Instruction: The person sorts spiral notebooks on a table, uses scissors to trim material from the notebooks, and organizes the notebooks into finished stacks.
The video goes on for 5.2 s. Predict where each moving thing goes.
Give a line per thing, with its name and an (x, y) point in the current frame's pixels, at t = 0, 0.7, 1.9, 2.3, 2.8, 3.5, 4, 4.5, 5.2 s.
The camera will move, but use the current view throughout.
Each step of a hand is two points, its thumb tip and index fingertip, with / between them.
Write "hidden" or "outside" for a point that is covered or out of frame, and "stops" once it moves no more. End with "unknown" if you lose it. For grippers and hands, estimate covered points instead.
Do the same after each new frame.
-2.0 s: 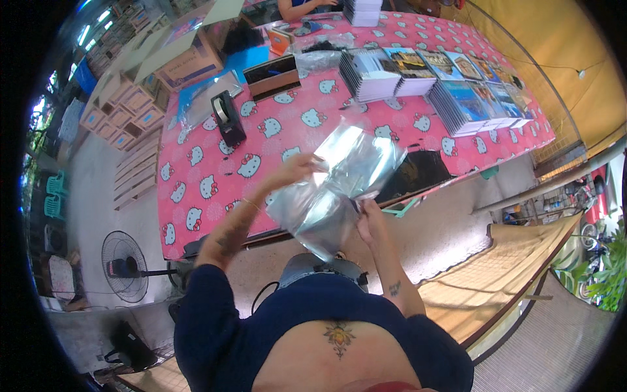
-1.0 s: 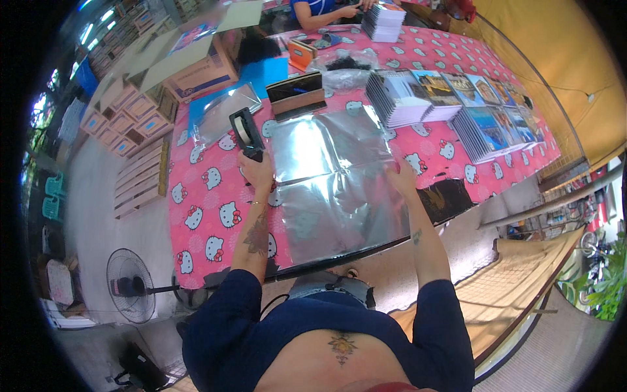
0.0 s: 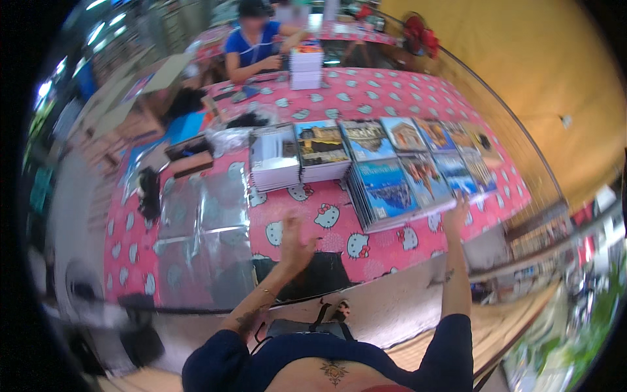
Rhine River Falls notebook: (457, 176) (457, 176) (417, 227) (428, 235) (364, 238) (327, 208) (281, 220) (290, 232) (290, 238)
Parthenon notebook: (480, 172) (480, 172) (480, 172) (480, 172) (480, 172) (480, 172) (480, 172) (480, 172) (324, 239)
left hand: (309, 234)/(300, 215) (356, 220)/(352, 202) unknown
right hand: (450, 210)/(455, 190) (481, 195)/(481, 187) (463, 213)/(461, 207) (496, 222)/(493, 211) (580, 316)/(565, 336) (518, 326)/(505, 323) (477, 186)/(480, 171) (479, 174)/(491, 169) (350, 258)/(351, 239)

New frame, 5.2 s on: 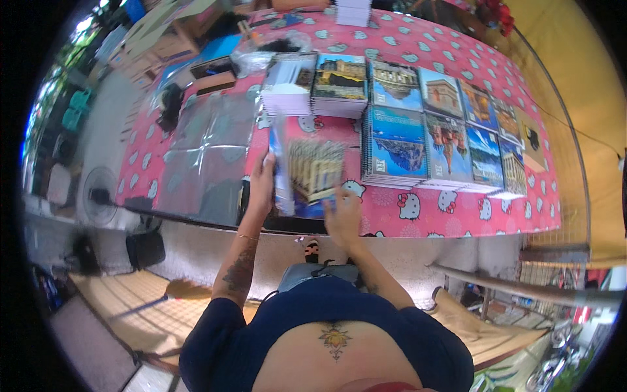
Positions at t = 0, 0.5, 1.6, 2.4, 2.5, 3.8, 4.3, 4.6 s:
Rhine River Falls notebook: (280, 167) (290, 188) hidden hidden hidden hidden hidden hidden
blue Ibiza notebook: (397, 143) (396, 141) (260, 181) hidden hidden hidden hidden hidden
St Basil's cathedral notebook: (448, 148) (448, 152) (312, 188) hidden hidden hidden hidden hidden
golden palace notebook: (341, 77) (341, 77) (326, 148) (318, 203) (318, 203) hidden hidden hidden
Svartifoss waterfall notebook: (290, 73) (290, 73) (226, 116) (268, 177) (268, 177) hidden hidden hidden
domed building notebook: (396, 86) (396, 86) (396, 86) (389, 84) (388, 84) (299, 163) stops
orange tower notebook: (478, 106) (478, 106) (478, 106) (478, 106) (478, 106) (478, 106) (478, 106) (445, 98)
left hand: (273, 166)/(267, 155) (374, 159)/(360, 145) (220, 91)/(227, 89) (366, 86)/(359, 84) (365, 85)/(359, 84) (282, 182)/(272, 154) (319, 138)/(309, 114) (442, 101)/(445, 81)
right hand: (334, 205)/(341, 186) (459, 185)/(462, 169) (346, 142)/(345, 138) (434, 103)/(450, 94) (430, 101)/(445, 93) (314, 186)/(330, 165) (425, 128)/(437, 112) (454, 117)/(452, 113)

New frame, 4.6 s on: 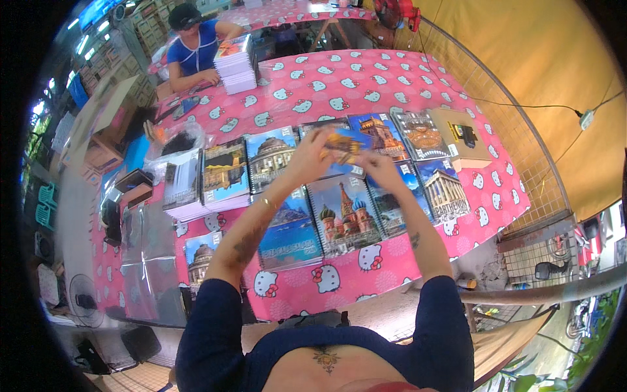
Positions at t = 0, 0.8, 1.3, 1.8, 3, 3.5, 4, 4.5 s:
orange tower notebook: (343, 147) (125, 222) (195, 283) (195, 283) hidden hidden hidden hidden
Colosseum notebook: (421, 133) (239, 233) (225, 274) (225, 274) hidden hidden hidden hidden
Rhine River Falls notebook: (402, 201) (402, 201) (402, 201) (406, 194) (191, 280) (191, 280) hidden hidden
Parthenon notebook: (444, 190) (444, 190) (444, 190) (451, 172) hidden hidden hidden hidden
blue Ibiza notebook: (289, 233) (289, 233) (289, 233) (289, 233) (287, 230) (139, 253) (198, 263) (196, 263)
St Basil's cathedral notebook: (344, 214) (344, 214) (344, 214) (344, 214) (344, 214) (352, 222) (223, 273) hidden
golden palace notebook: (224, 171) (224, 171) (224, 171) (224, 171) (224, 171) (224, 171) (224, 171) (208, 230)
left hand: (334, 156)/(332, 131) (146, 221)/(135, 202) (282, 248)/(265, 222) (371, 200)/(373, 188) (293, 266)/(300, 252) (119, 278)/(121, 264) (209, 299)/(206, 280) (171, 207)/(172, 195)
right hand: (359, 164)/(359, 157) (268, 246)/(281, 208) (351, 222)/(357, 205) (438, 197)/(440, 185) (333, 217)/(351, 207) (344, 227)/(345, 211) (241, 264)/(232, 262) (227, 260)/(218, 247)

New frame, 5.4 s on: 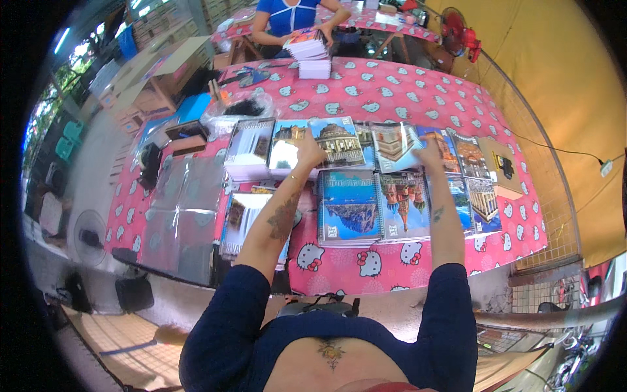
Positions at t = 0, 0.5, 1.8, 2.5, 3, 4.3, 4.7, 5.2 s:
domed building notebook: (336, 142) (207, 104) (254, 227) (255, 228) (248, 230) hidden hidden hidden
Arc de Triomphe notebook: (397, 146) (278, 214) hidden hidden hidden hidden hidden hidden
orange tower notebook: (440, 149) (440, 149) (440, 149) (440, 149) (440, 149) (167, 200) (242, 226) (248, 229)
Colosseum notebook: (470, 155) (470, 155) (470, 155) (470, 155) (470, 155) (255, 219) hidden hidden
left hand: (327, 150)/(308, 130) (190, 123)/(186, 101) (257, 254)/(270, 252) (237, 214)/(245, 213) (223, 212)/(232, 216) (185, 219)/(191, 200) (284, 217)/(258, 191) (439, 218)/(451, 201)
right hand: (409, 149)/(419, 134) (288, 242)/(292, 213) (240, 207)/(263, 196) (270, 212)/(280, 199) (269, 209)/(286, 194) (285, 222)/(272, 210) (371, 219)/(372, 207) (489, 211)/(498, 202)

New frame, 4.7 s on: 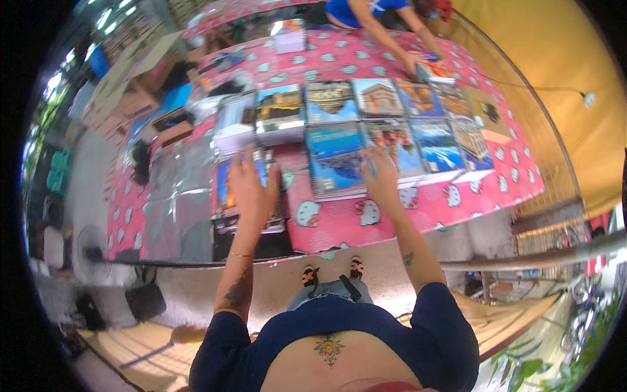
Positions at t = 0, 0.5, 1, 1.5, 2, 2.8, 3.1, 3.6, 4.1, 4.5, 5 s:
Rhine River Falls notebook: (438, 146) (446, 142) (197, 194) (229, 201) (229, 201) hidden hidden hidden hidden hidden hidden
Parthenon notebook: (472, 144) (471, 146) (293, 148) (271, 172) hidden hidden hidden hidden hidden hidden hidden
blue Ibiza notebook: (336, 157) (336, 157) (336, 157) (344, 156) (198, 195) (233, 194) hidden hidden hidden hidden hidden
St Basil's cathedral notebook: (394, 149) (394, 149) (394, 149) (399, 153) (255, 173) (261, 177) hidden hidden hidden hidden hidden
golden palace notebook: (279, 109) (279, 109) (279, 109) (279, 109) (279, 109) (257, 105) (265, 188) hidden hidden hidden hidden
Svartifoss waterfall notebook: (235, 115) (235, 115) (235, 115) (235, 115) (235, 115) (153, 115) (188, 189) (240, 193) (235, 189) stops
domed building notebook: (331, 102) (331, 102) (331, 102) (331, 102) (331, 102) (331, 102) (331, 102) (331, 102) (331, 102) (327, 102) (172, 114)
Arc de Triomphe notebook: (378, 98) (378, 98) (378, 98) (378, 98) (378, 98) (378, 98) (378, 98) (378, 98) (378, 98) (378, 100) (288, 120)
left hand: (278, 168)/(251, 146) (434, 161)/(444, 143) (209, 114)/(214, 118) (342, 187)/(355, 169) (185, 125)/(195, 132) (143, 102)/(144, 101) (227, 131)/(229, 127) (238, 182)/(219, 164) (304, 116)/(296, 98) (314, 111)/(301, 109) (117, 79)/(114, 73)
right hand: (366, 164)/(365, 152) (485, 158)/(493, 149) (313, 182)/(320, 146) (414, 185)/(411, 168) (271, 215)/(266, 200) (300, 115)/(299, 104) (272, 153)/(267, 148) (267, 167)/(284, 152) (373, 101)/(379, 91) (362, 108)/(367, 99) (302, 137)/(303, 115)

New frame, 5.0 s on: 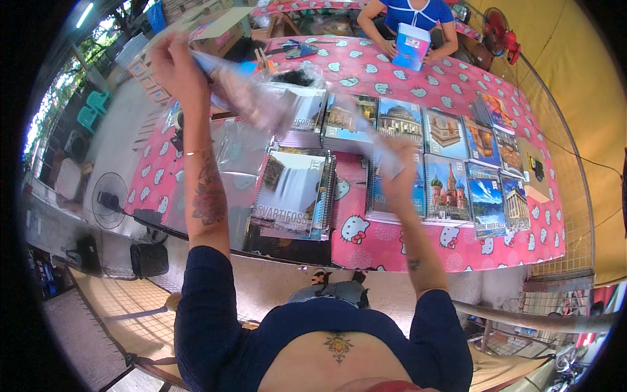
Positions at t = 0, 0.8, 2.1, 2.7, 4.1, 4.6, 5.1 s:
domed building notebook: (245, 93) (286, 193) hidden hidden hidden hidden hidden
Rhine River Falls notebook: (487, 201) (487, 201) (487, 201) (466, 129) hidden hidden hidden
Parthenon notebook: (515, 201) (515, 201) (515, 201) (519, 186) hidden hidden hidden
blue Ibiza notebook: (392, 186) (392, 186) (392, 186) (392, 186) (206, 154) (203, 175) (203, 175)
St Basil's cathedral notebook: (448, 188) (448, 188) (448, 188) (448, 188) (339, 192) (348, 210) (348, 210)
golden palace notebook: (350, 116) (350, 116) (350, 116) (350, 116) (350, 116) (345, 113) (301, 179)
Svartifoss waterfall notebook: (306, 108) (306, 108) (306, 108) (306, 108) (306, 108) (306, 108) (259, 79)
left hand: (189, 35)/(187, 28) (473, 152)/(462, 137) (409, 162)/(407, 124) (401, 119)/(399, 99) (228, 209)/(227, 189) (283, 128)/(284, 113) (232, 131)/(241, 112)
right hand: (376, 156)/(384, 136) (509, 156)/(517, 153) (437, 198)/(450, 182) (523, 199)/(528, 186) (371, 169)/(366, 161) (357, 134)/(352, 124) (306, 222)/(305, 204)

